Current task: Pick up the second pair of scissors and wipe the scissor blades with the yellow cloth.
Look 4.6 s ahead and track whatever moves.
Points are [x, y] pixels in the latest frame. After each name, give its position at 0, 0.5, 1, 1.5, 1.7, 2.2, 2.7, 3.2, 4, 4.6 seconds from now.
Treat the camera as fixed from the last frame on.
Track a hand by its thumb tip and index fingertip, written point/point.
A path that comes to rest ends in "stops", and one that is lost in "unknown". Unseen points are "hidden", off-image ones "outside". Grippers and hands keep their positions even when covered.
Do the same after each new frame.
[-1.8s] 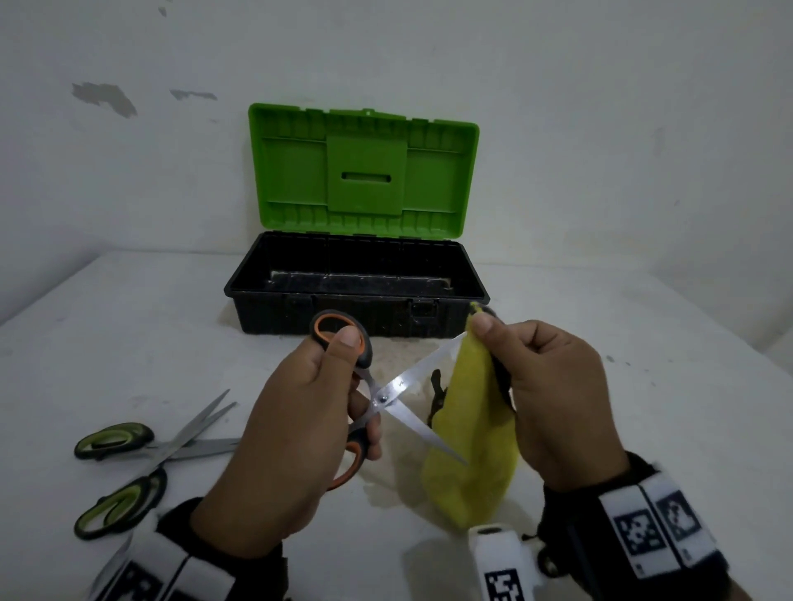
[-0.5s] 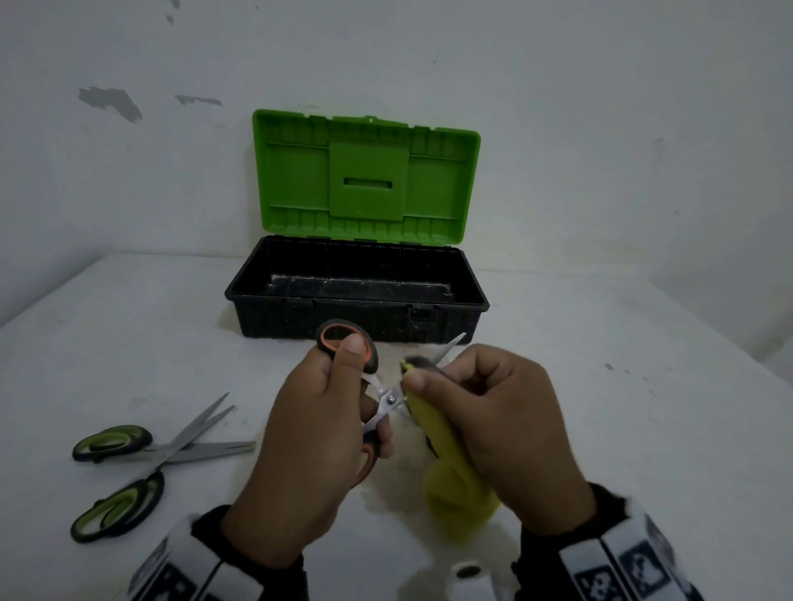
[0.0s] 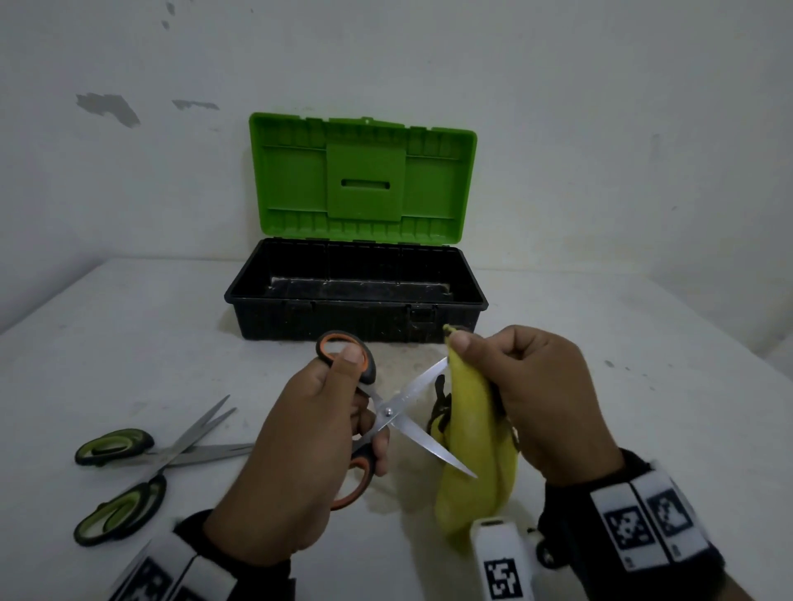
orange and black handled scissors: [385, 414] [396, 382] [398, 362] [404, 359] [390, 372] [383, 401] [381, 403] [380, 404] [374, 341] [371, 365]
yellow cloth: [473, 440] [441, 469] [439, 451] [444, 447] [465, 417] [453, 480] [455, 463] [458, 452] [455, 458] [453, 482]
left hand: [354, 344]/[375, 383] [384, 341]/[400, 364] [400, 359]/[404, 366] [394, 363]/[400, 362] [376, 347]/[389, 364] [357, 336]/[369, 372] [360, 339]/[364, 387] [358, 343]/[365, 376] [370, 349]/[365, 353] [377, 386]/[368, 359]
right hand: [453, 335]/[480, 371] [416, 366]/[438, 405] [426, 332]/[440, 376] [438, 321]/[461, 367] [476, 288]/[493, 341] [408, 398]/[438, 406] [434, 362]/[460, 381] [433, 346]/[463, 372] [444, 346]/[451, 405] [412, 362]/[431, 419]

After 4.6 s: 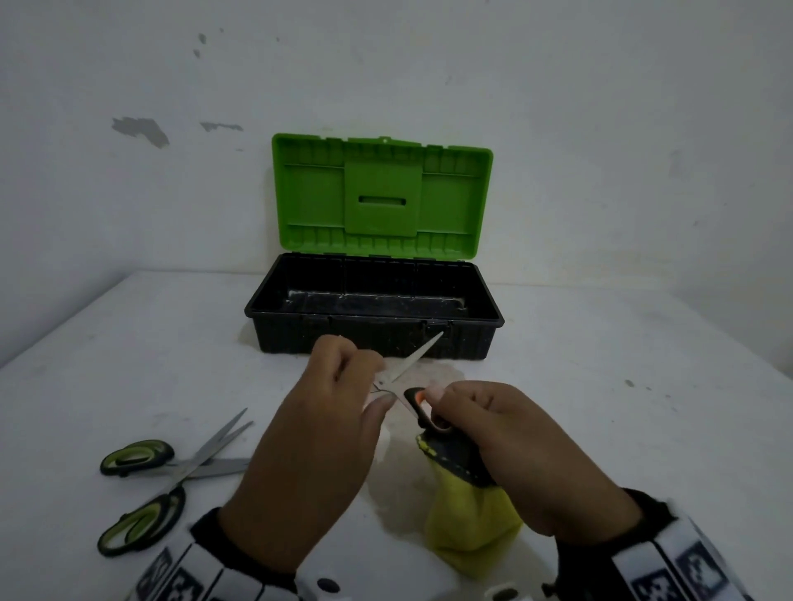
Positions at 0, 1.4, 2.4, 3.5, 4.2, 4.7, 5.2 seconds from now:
orange and black handled scissors: [389, 384] [401, 403] [403, 393] [401, 401] stops
yellow cloth: [471, 506] [473, 493] [454, 501] [462, 486] [468, 486] [483, 464] [460, 478]
left hand: [395, 405]/[386, 378] [436, 420]/[376, 415] [442, 424]/[376, 420] [439, 437]/[369, 430] [434, 448]/[364, 441] [429, 425]/[367, 429] [410, 452]/[364, 442]
right hand: [430, 381]/[449, 441] [430, 381]/[443, 376] [415, 390]/[424, 401] [434, 372]/[447, 413] [444, 370]/[461, 412] [468, 358]/[483, 405] [436, 366]/[434, 415]

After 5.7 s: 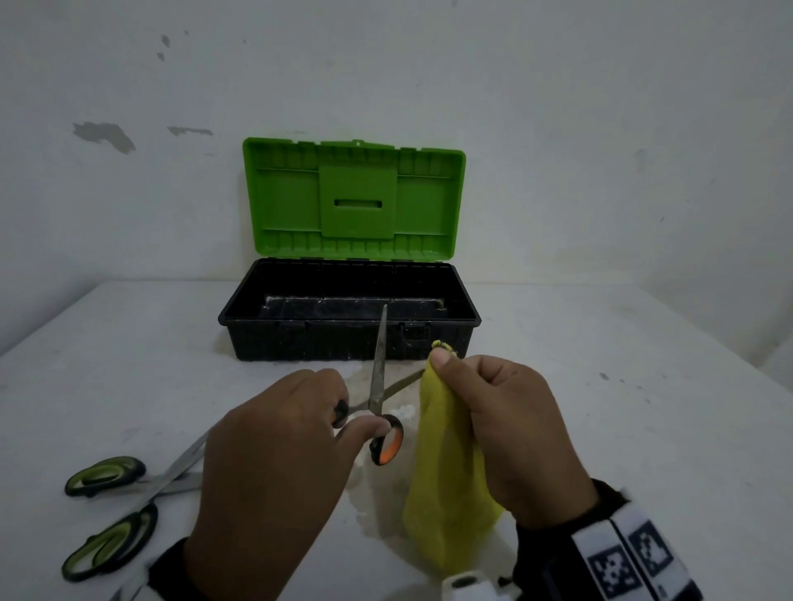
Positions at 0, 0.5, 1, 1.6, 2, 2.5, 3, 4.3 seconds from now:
orange and black handled scissors: [375, 404] [376, 407] [383, 411] [393, 415] [397, 417] [395, 423] [392, 420] [370, 373]
yellow cloth: [449, 463] [459, 460] [459, 503] [453, 514] [460, 488] [468, 476] [483, 439] [418, 516]
left hand: [395, 430]/[339, 438] [402, 454]/[344, 451] [412, 444]/[351, 444] [412, 440]/[367, 452] [413, 438]/[363, 456] [411, 444]/[361, 465] [414, 441]/[354, 453] [323, 350]/[385, 375]
right hand: [437, 353]/[441, 405] [452, 343]/[452, 386] [412, 401]/[426, 422] [401, 396]/[419, 429] [429, 379]/[445, 417] [445, 372]/[458, 407] [489, 332]/[473, 359] [364, 431]/[370, 456]

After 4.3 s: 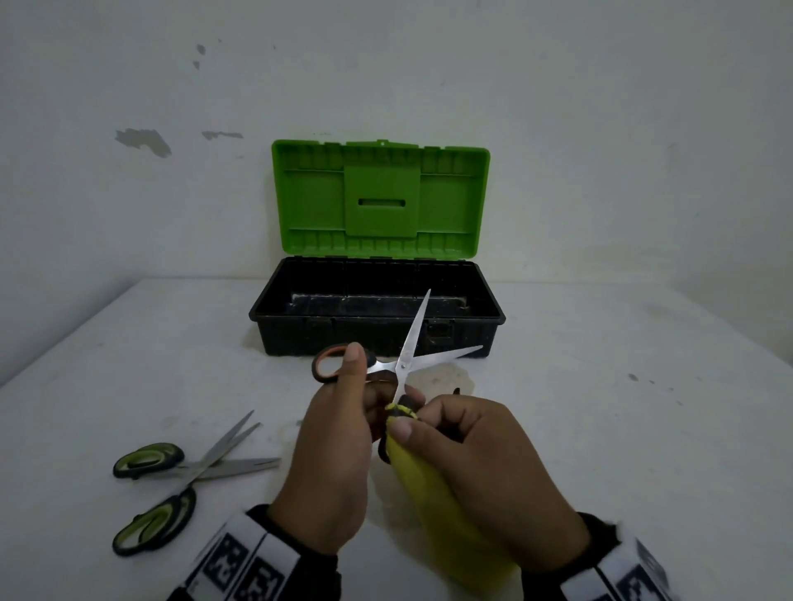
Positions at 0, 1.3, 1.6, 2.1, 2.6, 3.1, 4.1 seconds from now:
orange and black handled scissors: [399, 368] [395, 377] [397, 374] [398, 378] [398, 389] [394, 392] [404, 396]
yellow cloth: [446, 508] [477, 494] [467, 495] [466, 490] [471, 486] [470, 462] [479, 464]
left hand: [353, 345]/[414, 369] [385, 358]/[396, 385] [387, 366]/[398, 392] [386, 363]/[393, 392] [384, 367]/[390, 395] [379, 367]/[390, 404] [391, 373]/[393, 402]
right hand: [393, 424]/[399, 448] [410, 391]/[425, 408] [404, 380]/[422, 409] [408, 380]/[431, 411] [419, 361]/[440, 394] [434, 345]/[459, 384] [448, 347]/[468, 391]

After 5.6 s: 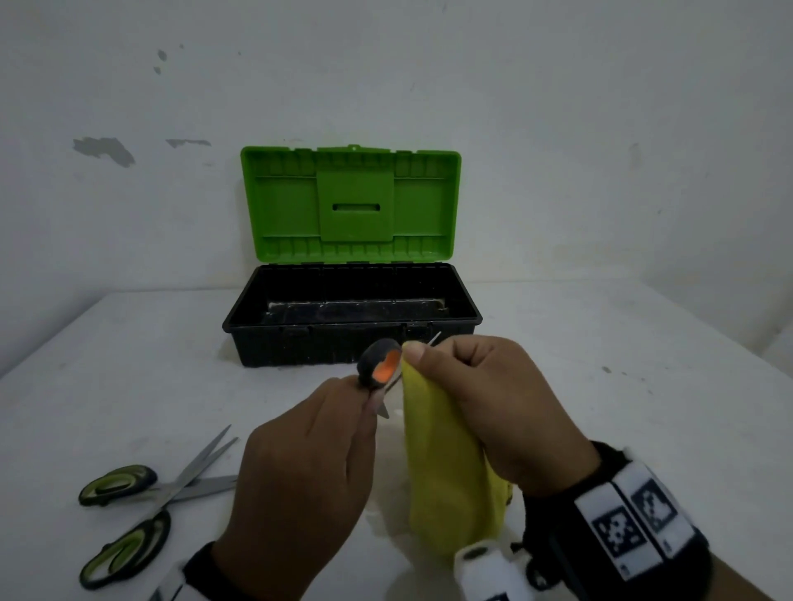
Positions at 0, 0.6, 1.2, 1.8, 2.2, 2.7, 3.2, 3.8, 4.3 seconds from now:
orange and black handled scissors: [387, 384] [380, 392] [375, 394] [367, 398] [364, 412] [389, 442] [377, 439] [387, 435] [395, 434]
yellow cloth: [449, 463] [454, 478] [448, 485] [452, 449] [459, 448] [449, 439] [439, 482] [450, 496] [458, 493]
left hand: [366, 409]/[356, 423] [361, 366]/[370, 404] [364, 374]/[367, 411] [356, 378]/[359, 414] [354, 389]/[353, 426] [378, 412]/[379, 446] [368, 408]/[363, 442] [390, 418]/[381, 446] [398, 413]/[387, 447]
right hand: [410, 344]/[438, 393] [404, 390]/[418, 408] [396, 380]/[407, 407] [427, 340]/[435, 373] [443, 337]/[449, 368] [434, 331]/[434, 347] [406, 428]/[409, 427] [395, 437]/[388, 430] [411, 436]/[411, 436]

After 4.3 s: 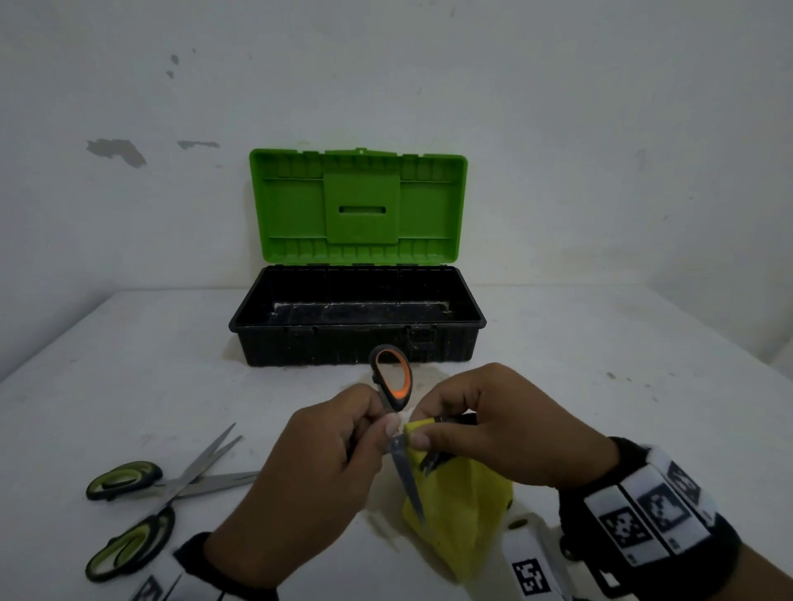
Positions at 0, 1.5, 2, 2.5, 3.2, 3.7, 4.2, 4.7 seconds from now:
orange and black handled scissors: [396, 435] [361, 385] [368, 400] [370, 404] [366, 400] [348, 398] [310, 378] [332, 349]
yellow cloth: [458, 496] [422, 465] [440, 464] [432, 467] [422, 466] [422, 471] [472, 456] [507, 458]
left hand: [400, 414]/[389, 447] [345, 372]/[359, 398] [334, 350]/[370, 377] [351, 361]/[363, 396] [340, 357]/[353, 400] [311, 356]/[334, 410] [267, 345]/[302, 380] [287, 333]/[324, 340]
right hand: [412, 438]/[412, 438] [385, 386]/[385, 389] [391, 414]/[393, 409] [387, 397]/[380, 411] [377, 398]/[385, 430] [397, 413]/[418, 440] [473, 385]/[482, 409] [495, 393]/[491, 379]

